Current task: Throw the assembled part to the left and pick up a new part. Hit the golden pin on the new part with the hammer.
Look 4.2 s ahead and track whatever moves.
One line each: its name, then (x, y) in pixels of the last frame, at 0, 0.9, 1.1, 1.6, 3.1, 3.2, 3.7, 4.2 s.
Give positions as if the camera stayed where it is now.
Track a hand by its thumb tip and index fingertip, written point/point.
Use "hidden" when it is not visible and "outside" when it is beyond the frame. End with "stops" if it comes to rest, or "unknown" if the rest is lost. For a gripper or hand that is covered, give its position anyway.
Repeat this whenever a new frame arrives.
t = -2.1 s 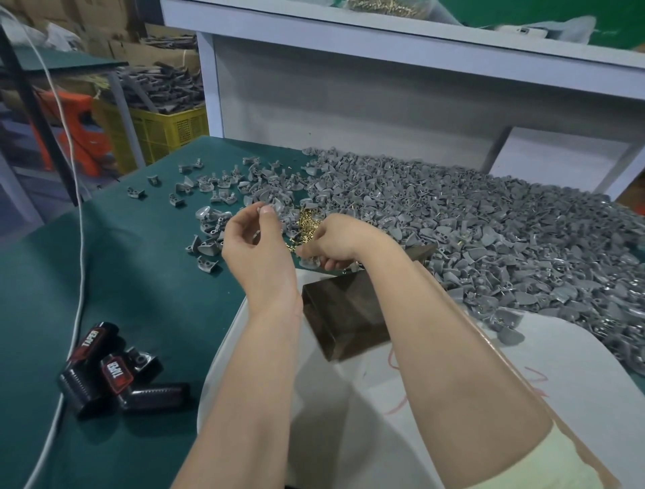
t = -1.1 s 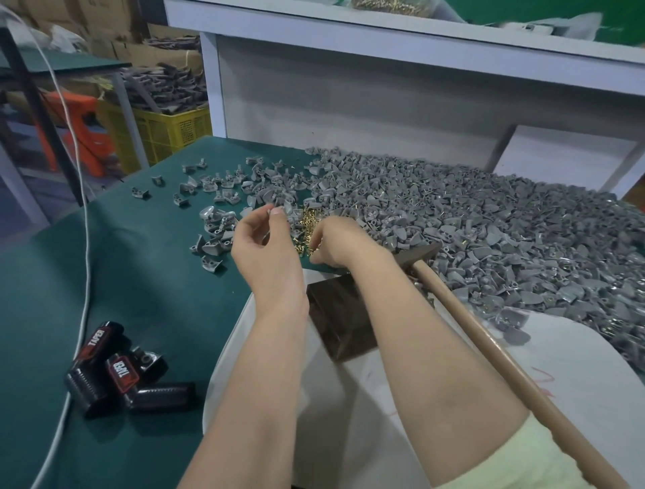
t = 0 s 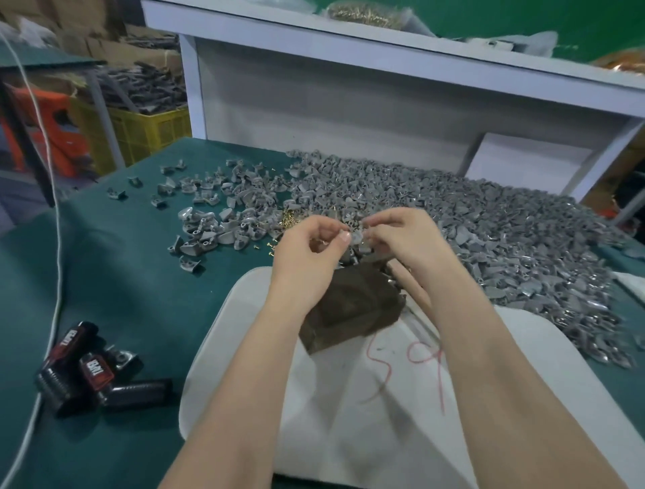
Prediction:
hammer with wooden handle: (418, 297) (418, 297) (418, 297) (440, 315) (465, 326) (470, 311) (441, 317) (453, 328)
small grey metal part: (354, 238) (353, 275) (353, 274) (360, 278) (351, 276) (352, 275) (355, 271) hidden
left hand: (347, 233)/(349, 232) (355, 273)/(352, 274) (353, 273)/(350, 271) (351, 274)/(352, 280) (345, 272)/(344, 277) (344, 273)/(344, 277) (347, 266)/(347, 268) (272, 210)/(272, 191)
right hand: (372, 233)/(361, 225) (360, 267)/(359, 271) (363, 265)/(358, 268) (396, 254)/(396, 253) (400, 291)/(373, 245) (404, 279)/(384, 239) (394, 259)/(396, 250) (338, 212)/(350, 175)

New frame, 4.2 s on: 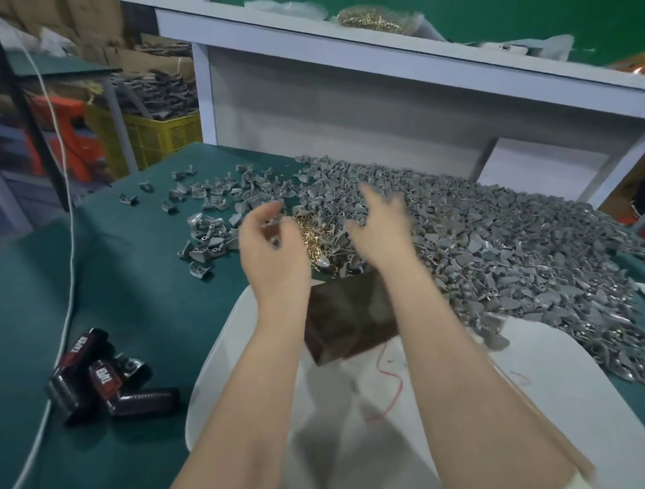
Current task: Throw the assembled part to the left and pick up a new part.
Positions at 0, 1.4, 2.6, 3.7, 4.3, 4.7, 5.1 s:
hammer with wooden handle: (474, 338) (474, 338) (474, 338) (474, 338) (474, 338) (452, 330) (473, 311)
small grey metal part: hidden (276, 219) (363, 285) (364, 287) (365, 286) (371, 287) (364, 285)
left hand: (282, 218)/(282, 199) (268, 221)/(268, 214) (360, 278)/(360, 286) (359, 278)/(359, 284) (356, 280)/(360, 286) (359, 281)/(360, 289) (355, 282)/(356, 284)
right hand: (348, 219)/(361, 182) (299, 261)/(296, 255) (370, 279)/(368, 282) (375, 279)/(369, 283) (374, 276)/(366, 282) (418, 273)/(420, 275) (431, 280)/(438, 272)

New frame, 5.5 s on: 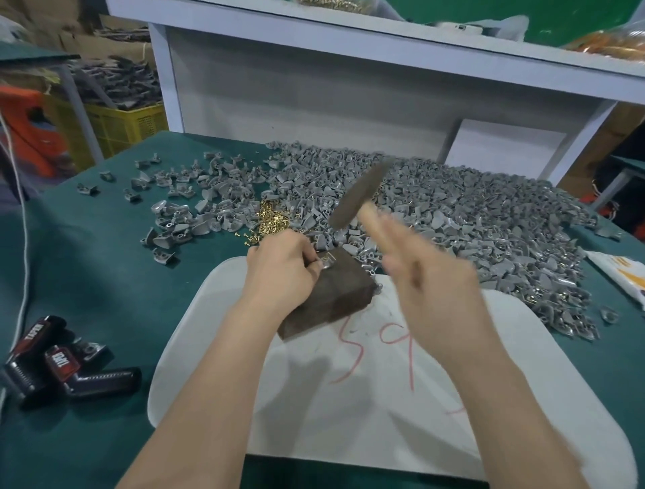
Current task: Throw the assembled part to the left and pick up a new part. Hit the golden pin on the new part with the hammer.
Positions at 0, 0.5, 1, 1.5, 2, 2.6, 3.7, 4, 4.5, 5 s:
hammer with wooden handle: (423, 272) (427, 288) (442, 253) (427, 304) (421, 301) (438, 323) stops
small grey metal part: (326, 260) (326, 260) (314, 256) (319, 262) (313, 251) hidden hidden hidden hidden hidden
small grey metal part: hidden hidden hidden hidden hidden hidden (248, 208) (245, 205) (289, 206) (341, 267)
left hand: (317, 260)/(317, 267) (316, 259)/(318, 265) (310, 257)/(310, 265) (311, 256)/(314, 258) (316, 245)/(315, 247) (214, 210)/(205, 194) (242, 216)/(241, 193) (251, 215)/(241, 198) (282, 209)/(280, 207) (336, 262)/(334, 264)
right hand: (380, 255)/(365, 205) (377, 251)/(351, 215) (413, 230)/(413, 186) (370, 268)/(352, 230) (388, 263)/(389, 258) (299, 197)/(304, 166) (272, 207)/(265, 208) (252, 227)/(259, 232) (293, 204)/(285, 201) (367, 247)/(360, 243)

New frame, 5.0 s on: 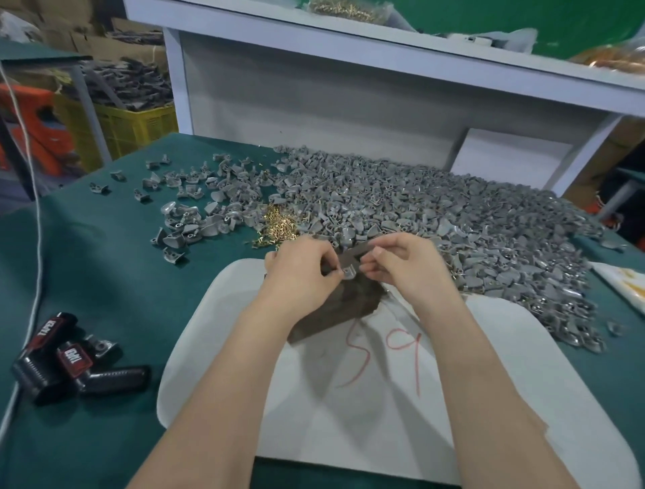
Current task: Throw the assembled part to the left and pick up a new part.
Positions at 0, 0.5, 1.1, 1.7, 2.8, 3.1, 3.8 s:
hammer with wooden handle: (469, 333) (469, 333) (469, 333) (469, 333) (469, 333) (469, 333) (438, 295)
left hand: (344, 266)/(342, 268) (338, 267)/(339, 267) (335, 266)/(338, 269) (336, 266)/(336, 267) (333, 266)/(336, 267) stops
right hand: (375, 252)/(368, 248) (338, 263)/(339, 264) (342, 266)/(341, 266) (344, 257)/(342, 261) (346, 256)/(342, 262) (348, 255)/(344, 258) (397, 275)/(408, 275)

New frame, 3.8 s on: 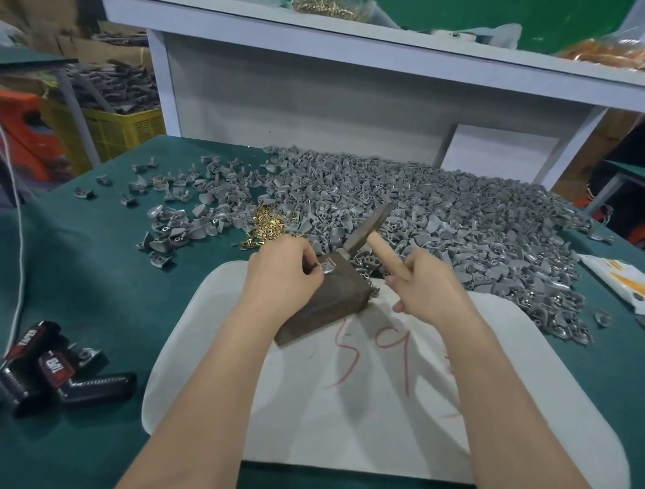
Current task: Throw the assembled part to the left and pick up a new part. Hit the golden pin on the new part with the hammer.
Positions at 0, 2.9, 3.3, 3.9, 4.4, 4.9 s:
hammer with wooden handle: (423, 292) (401, 298) stops
small grey metal part: hidden (225, 204) (264, 206) (202, 203) (202, 203) (329, 250)
left hand: (318, 265)/(318, 266) (209, 196)/(196, 175) (261, 206)/(258, 205) (201, 202)/(198, 201) (212, 203)/(205, 200) (324, 249)/(327, 248)
right hand: (386, 273)/(397, 273) (229, 208)/(227, 190) (289, 219)/(284, 209) (275, 244)/(270, 245) (271, 246)/(269, 246) (358, 220)/(350, 214)

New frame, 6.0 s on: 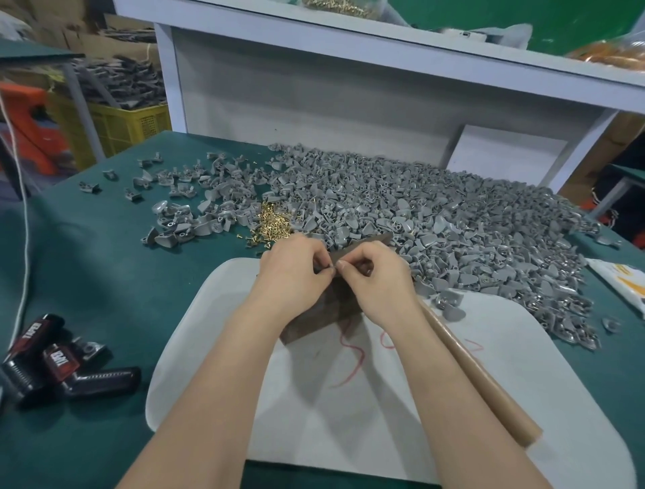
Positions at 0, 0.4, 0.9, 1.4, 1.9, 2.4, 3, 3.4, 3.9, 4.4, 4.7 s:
hammer with wooden handle: (437, 325) (437, 325) (429, 316) (423, 311) (433, 263) (432, 292) (422, 296) (416, 300) (409, 304) (409, 304) hidden
small grey metal part: (335, 267) (335, 267) (333, 267) (340, 269) (331, 263) (329, 262) (330, 264) (331, 244) hidden hidden hidden
small grey metal part: hidden hidden hidden hidden hidden hidden hidden hidden hidden (214, 211) (244, 201)
left hand: (335, 265)/(333, 270) (335, 264)/(331, 268) (333, 265)/(328, 268) (333, 266)/(330, 272) (326, 262)/(323, 264) (326, 262)/(324, 268) (323, 258)/(324, 262) (328, 243)/(333, 237) (208, 223)/(204, 209) (216, 220)/(207, 207) (242, 205)/(242, 198)
right hand: (338, 263)/(338, 268) (340, 263)/(339, 269) (337, 258)/(337, 263) (386, 283)/(395, 294) (396, 247)/(391, 200) (376, 260)/(347, 220) (386, 258)/(379, 243) (333, 240)/(328, 239) (259, 233)/(245, 227) (256, 203)/(249, 204) (248, 216)/(246, 200)

